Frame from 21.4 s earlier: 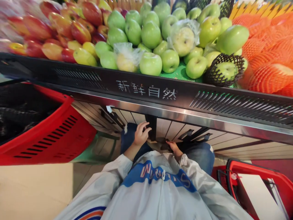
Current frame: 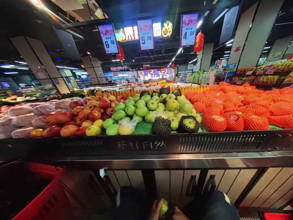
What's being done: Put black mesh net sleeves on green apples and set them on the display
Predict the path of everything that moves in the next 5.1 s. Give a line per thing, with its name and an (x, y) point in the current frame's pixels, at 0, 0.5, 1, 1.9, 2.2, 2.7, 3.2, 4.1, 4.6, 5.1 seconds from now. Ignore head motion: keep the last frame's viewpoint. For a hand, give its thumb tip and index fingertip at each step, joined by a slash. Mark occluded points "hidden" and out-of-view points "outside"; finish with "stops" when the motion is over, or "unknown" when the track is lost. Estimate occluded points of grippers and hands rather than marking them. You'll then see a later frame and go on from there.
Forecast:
green apple: hidden hidden (161, 205) (160, 204) (159, 203) (160, 205) (162, 206) (159, 198) (126, 132) (144, 125)
black mesh net sleeve: hidden hidden (160, 209) (159, 208) (159, 207) (161, 206) (163, 207) (158, 202) (130, 131) (143, 126)

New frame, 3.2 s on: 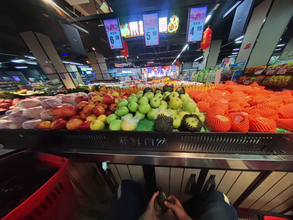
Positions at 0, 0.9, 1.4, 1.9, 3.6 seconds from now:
green apple: (161, 202) (158, 194) (128, 128) (146, 122) (151, 122)
black mesh net sleeve: (161, 202) (157, 198) (131, 127) (145, 124) (150, 119)
right hand: (167, 201)/(168, 200) (167, 201)/(165, 199) (165, 199)/(164, 203) (165, 199)/(165, 204) (163, 209)/(167, 213)

